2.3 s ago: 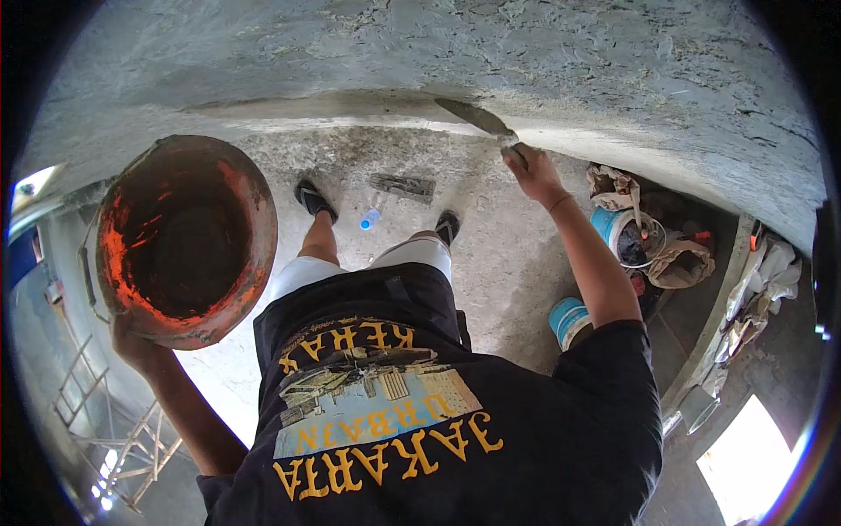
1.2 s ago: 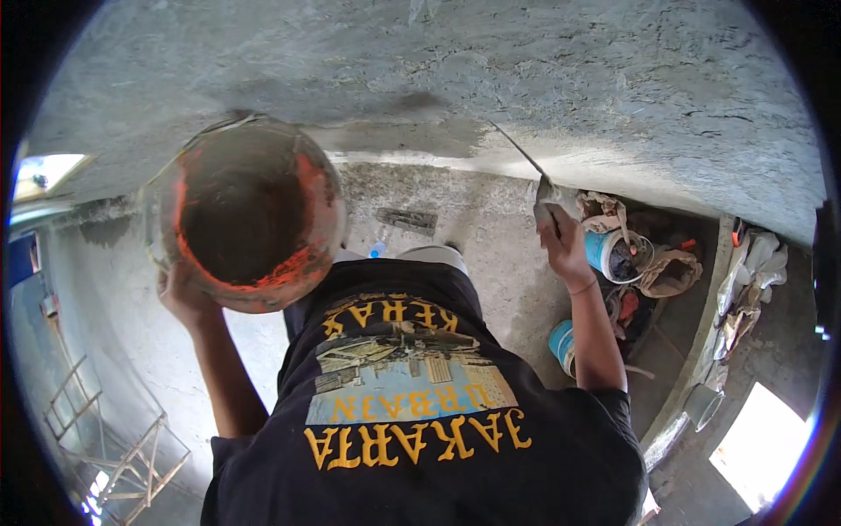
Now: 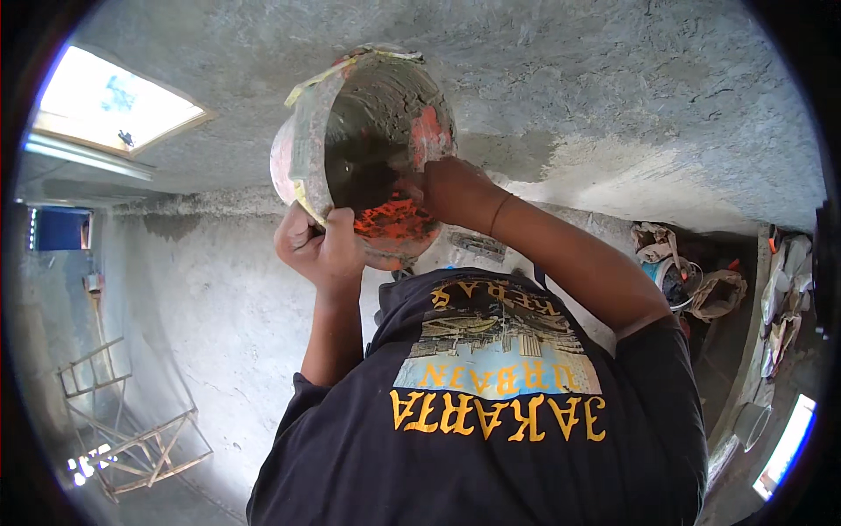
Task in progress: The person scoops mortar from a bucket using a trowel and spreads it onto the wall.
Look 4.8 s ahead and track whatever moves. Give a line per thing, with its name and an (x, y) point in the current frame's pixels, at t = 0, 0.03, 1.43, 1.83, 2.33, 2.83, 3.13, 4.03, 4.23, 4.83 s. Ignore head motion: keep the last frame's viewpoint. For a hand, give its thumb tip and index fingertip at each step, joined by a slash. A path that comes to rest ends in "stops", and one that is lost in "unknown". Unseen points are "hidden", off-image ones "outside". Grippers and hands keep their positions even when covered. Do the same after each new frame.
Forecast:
orange mortar-stained bucket: (368, 158) (366, 158) (459, 223) (471, 226) (469, 232) stops
pointed metal trowel: (389, 178) (392, 180) (513, 231) (555, 205) (573, 170) (571, 186) (557, 179) (582, 154) (580, 178) (594, 160)
left hand: (334, 210)/(338, 213) (333, 211)/(337, 214) (407, 219)/(411, 203) (429, 230)/(432, 226) (431, 236)/(433, 226) (427, 238)/(428, 227) (431, 237)/(433, 229) stops
right hand: (422, 195)/(424, 190) (419, 194)/(420, 189) (533, 262)/(541, 249) (572, 233)/(578, 222) (597, 200)/(596, 198) (596, 214)/(599, 209) (576, 211)/(581, 204) (613, 183)/(613, 185) (604, 199)/(605, 199) (610, 195)/(609, 198)

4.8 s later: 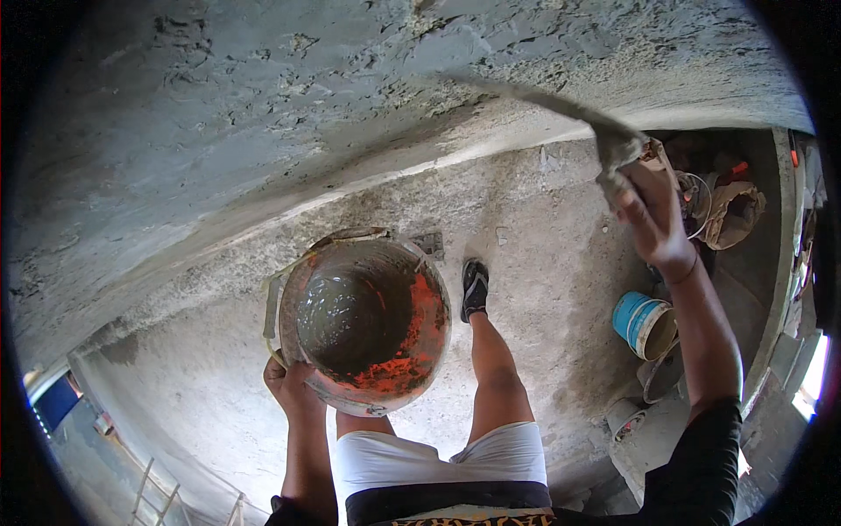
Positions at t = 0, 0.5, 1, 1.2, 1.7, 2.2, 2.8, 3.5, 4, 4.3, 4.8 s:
orange mortar-stained bucket: (363, 323) (361, 325) (298, 384) (220, 451) hidden hidden hidden hidden (287, 433) (394, 322) (416, 303)
pointed metal trowel: (555, 105) (535, 110) (645, 243) (770, 302) hidden (156, 501) (76, 428) hidden (344, 327) (482, 240) (500, 181)
left hand: (305, 363)/(305, 351) (300, 364)/(300, 348) (238, 434)/(234, 413) (183, 492)/(174, 481) unknown
right hand: (616, 191)/(605, 184) (595, 182)/(596, 169) (629, 347)/(595, 334) (685, 405)/(660, 373) outside outside/(237, 509) (156, 456)/(142, 424) unknown

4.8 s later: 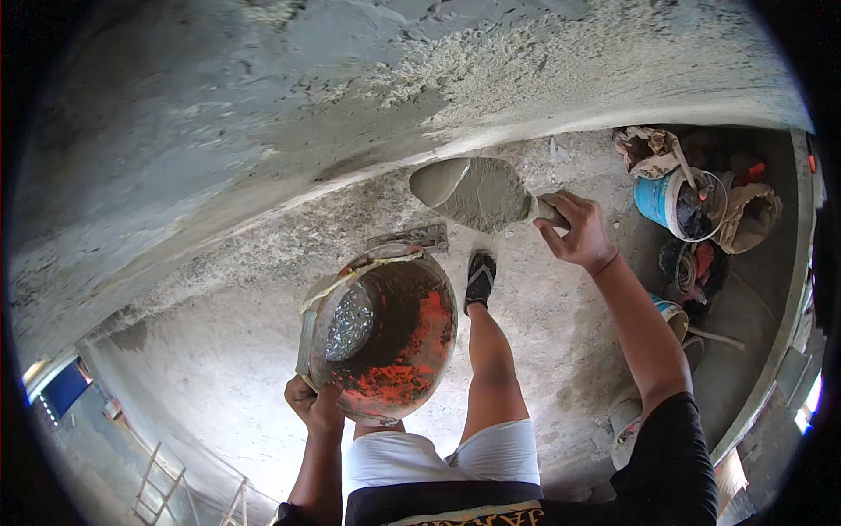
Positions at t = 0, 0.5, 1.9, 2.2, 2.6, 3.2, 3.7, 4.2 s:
orange mortar-stained bucket: (380, 333) (390, 323) (390, 340) (392, 338) (397, 341) (398, 338) (398, 338) (409, 336)
pointed metal trowel: (482, 195) (489, 154) (473, 147) (507, 150) (477, 142) (505, 176) (504, 111) (480, 151)
left hand: (332, 390)/(331, 379) (347, 378)/(339, 376) (347, 381)/(348, 383) (347, 376)/(348, 385) (356, 381)/(356, 380) (359, 381)/(357, 381) (360, 377)/(360, 381) (369, 375)/(371, 376)
right hand: (542, 222)/(544, 202) (545, 188)/(548, 170) (525, 185)/(536, 168) (562, 205)/(563, 172) (523, 188)/(534, 173) (547, 222)/(554, 200) (561, 164)/(570, 150) (529, 197)/(544, 187)

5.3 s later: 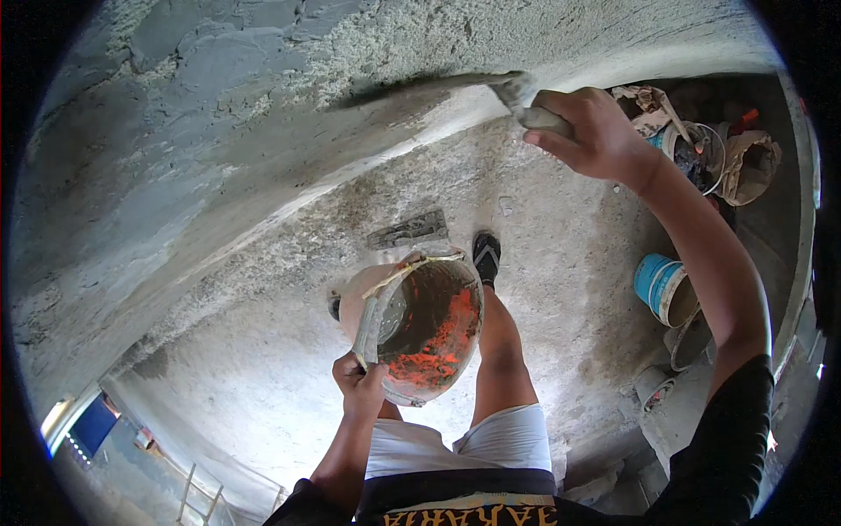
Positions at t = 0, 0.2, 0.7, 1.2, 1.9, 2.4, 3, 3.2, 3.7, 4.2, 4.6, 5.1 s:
orange mortar-stained bucket: (413, 325) (421, 330) (416, 326) (410, 326) (252, 520) hidden hidden hidden hidden hidden hidden hidden
pointed metal trowel: (453, 83) (461, 133) (476, 96) (458, 115) (500, 395) hidden hidden hidden hidden hidden hidden hidden
left hand: (379, 366)/(381, 366) (384, 366)/(385, 365) (380, 367)/(380, 363) (374, 366)/(374, 370) outside unknown
right hand: (528, 140)/(544, 122) (520, 174)/(536, 157) (525, 169)/(542, 158) (512, 148)/(525, 135) (566, 471)/(587, 427) unknown

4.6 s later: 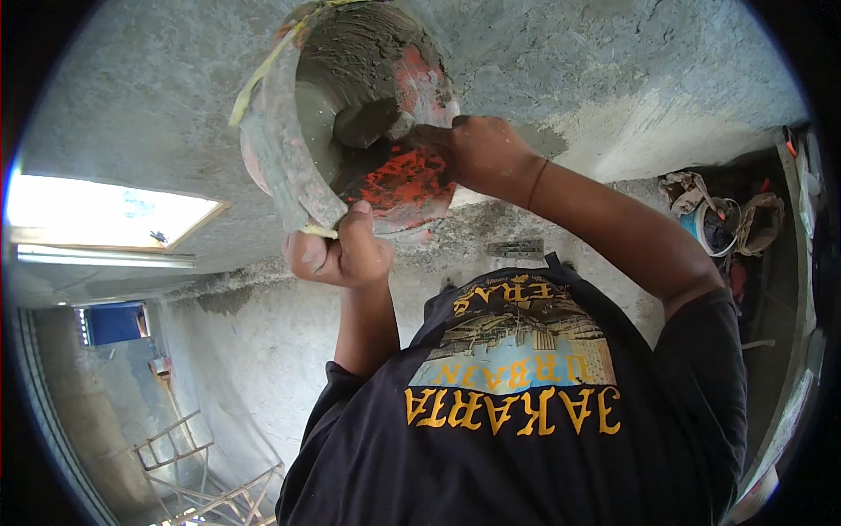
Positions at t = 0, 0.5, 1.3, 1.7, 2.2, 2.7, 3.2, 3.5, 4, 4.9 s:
orange mortar-stained bucket: (351, 121) (317, 130) (435, 229) (493, 266) (504, 281) (511, 280) stops
pointed metal trowel: (373, 124) (357, 88) (499, 221) (552, 236) (550, 198) (553, 172) (559, 160) (551, 191) (569, 165) (578, 146)
left hand: (352, 214)/(344, 193) (264, 209)/(262, 199) (374, 261)/(379, 249) (449, 283)/(452, 277) (473, 302)/(471, 294) (480, 295)/(474, 296) (478, 298)/(473, 296) (478, 300)/(472, 299) (478, 299)/(473, 298) (482, 294)/(477, 295)
right hand: (458, 159)/(443, 144) (444, 114)/(416, 95) (549, 247)/(555, 221) (579, 255)/(584, 241) (575, 215)/(579, 206) (582, 191)/(589, 189) (590, 186)/(592, 182) (575, 210)/(579, 204) (597, 184)/(599, 175) (604, 176)/(608, 172)

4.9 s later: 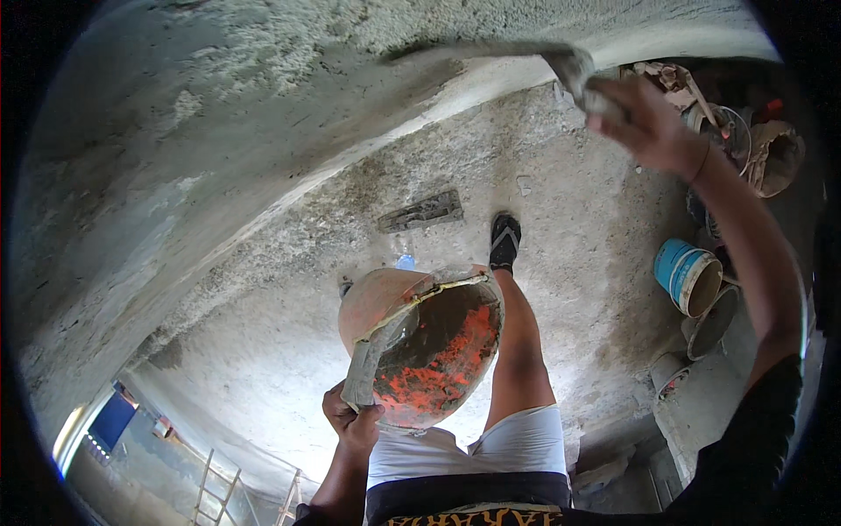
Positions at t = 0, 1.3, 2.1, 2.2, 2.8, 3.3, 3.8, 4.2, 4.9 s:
orange mortar-stained bucket: (422, 346) (423, 344) outside outside hidden hidden hidden hidden hidden
pointed metal trowel: (506, 50) (471, 77) hidden hidden hidden hidden hidden hidden hidden
left hand: (376, 409)/(371, 405) (389, 401)/(383, 396) outside unknown
right hand: (585, 123)/(588, 105) (534, 111)/(544, 98) (653, 524)/(685, 485) outside/(684, 518) unknown

